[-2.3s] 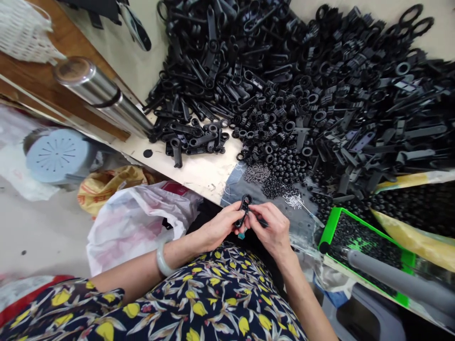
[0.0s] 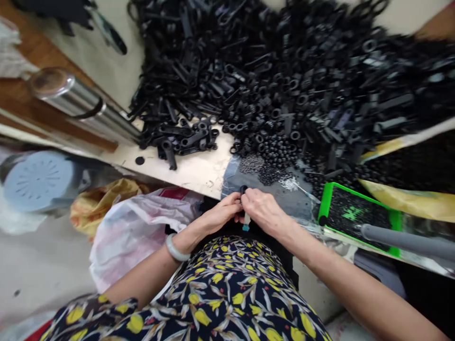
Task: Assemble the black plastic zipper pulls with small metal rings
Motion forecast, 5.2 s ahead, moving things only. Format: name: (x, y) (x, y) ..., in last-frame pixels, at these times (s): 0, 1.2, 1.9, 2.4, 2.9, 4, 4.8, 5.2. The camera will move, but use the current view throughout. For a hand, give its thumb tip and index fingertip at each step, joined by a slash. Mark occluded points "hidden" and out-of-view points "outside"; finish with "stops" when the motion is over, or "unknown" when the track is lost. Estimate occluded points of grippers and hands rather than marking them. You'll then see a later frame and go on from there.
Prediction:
black plastic zipper pull with ring end: (242, 192) (275, 176) (259, 179) (260, 182) (258, 181) (258, 177) (252, 181) (263, 193)
left hand: (249, 207)/(246, 204) (283, 174)/(278, 172) (266, 180)/(267, 175) (268, 180)/(268, 178) (264, 177)/(266, 178) (258, 183)/(263, 188) (253, 190)/(262, 179) (262, 167)/(269, 161)
right hand: (249, 204)/(246, 206) (295, 185)/(294, 181) (275, 199)/(275, 186) (266, 204)/(262, 192) (262, 201)/(265, 190) (271, 191)/(269, 179) (266, 193)/(255, 180) (274, 198)/(272, 196)

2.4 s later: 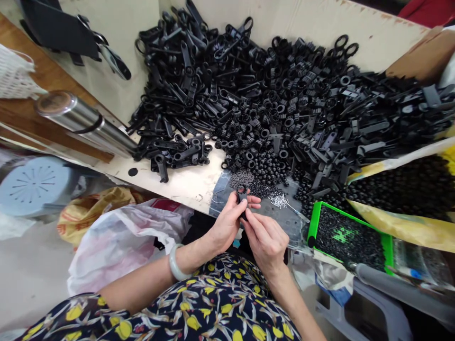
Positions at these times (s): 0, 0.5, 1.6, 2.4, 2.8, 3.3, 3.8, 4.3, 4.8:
black plastic zipper pull with ring end: (242, 200) (239, 199) (241, 195) (234, 198) (248, 210) (253, 210) (251, 216) hidden hidden
left hand: (249, 199)/(251, 196) (245, 195)/(249, 195) (240, 201)/(247, 205) (235, 207)/(245, 197) (246, 184)/(253, 179) (290, 185)/(289, 186) (259, 218)/(263, 217) (261, 216)/(261, 216) (263, 215)/(262, 214)
right hand: (248, 222)/(243, 210) (244, 218)/(249, 207) (252, 209)/(253, 196) (247, 211)/(239, 197) (259, 216)/(258, 213) (290, 220)/(284, 213) (284, 208)/(281, 209) (275, 218)/(271, 221) (272, 215)/(270, 220)

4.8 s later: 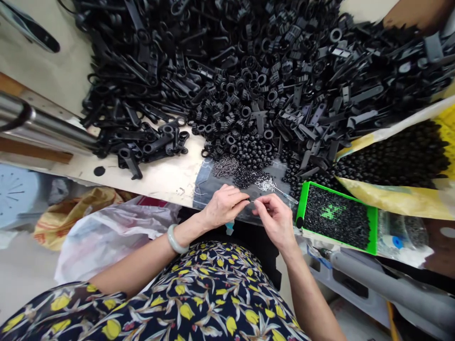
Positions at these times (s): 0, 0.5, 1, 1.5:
grey electric screwdriver: (405, 291) (405, 291) (405, 291) (418, 302)
right hand: (257, 202)/(256, 206) (255, 202)/(254, 206) (250, 203)/(252, 208) (345, 277)/(354, 268)

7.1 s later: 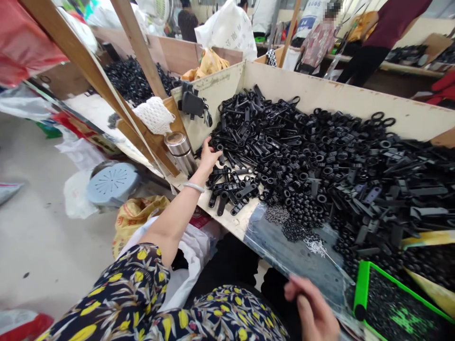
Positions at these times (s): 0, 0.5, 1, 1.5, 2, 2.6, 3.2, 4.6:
black plastic zipper pull with ring end: hidden hidden hidden (251, 212) hidden hidden hidden (267, 234)

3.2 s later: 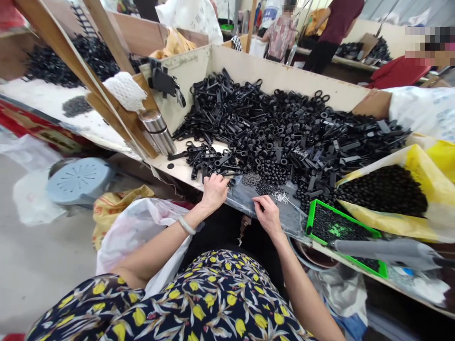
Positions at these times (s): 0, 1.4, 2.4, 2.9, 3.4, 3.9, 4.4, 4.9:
black plastic zipper pull with ring end: hidden (243, 190) (243, 193) (243, 194) (237, 184) (251, 185) (246, 179) (244, 187)
left hand: (226, 187)/(229, 183) (250, 192)/(244, 192) (249, 196)/(246, 195) (249, 196)/(244, 197) (244, 187)/(239, 188) (249, 186)/(248, 189) (250, 180)/(247, 184) (257, 187)/(251, 194)
right hand: (257, 203)/(252, 201) (249, 191)/(247, 186) (247, 195)/(245, 190) (247, 195)/(245, 190) (264, 192)/(261, 190) (257, 187)/(256, 190) (259, 185)/(256, 187) (258, 191)/(256, 192)

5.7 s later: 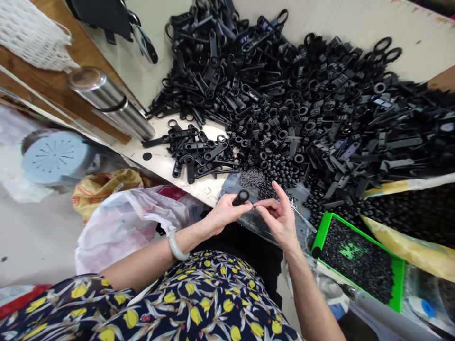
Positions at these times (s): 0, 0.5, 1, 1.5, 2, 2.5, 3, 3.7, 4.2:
right hand: (259, 207)/(271, 183) (260, 210)/(278, 185) (259, 210)/(256, 200) (260, 211)/(258, 201) (260, 210)/(258, 202) (260, 210)/(257, 202) (259, 211)/(258, 202) (261, 210)/(258, 202) (262, 210)/(260, 208)

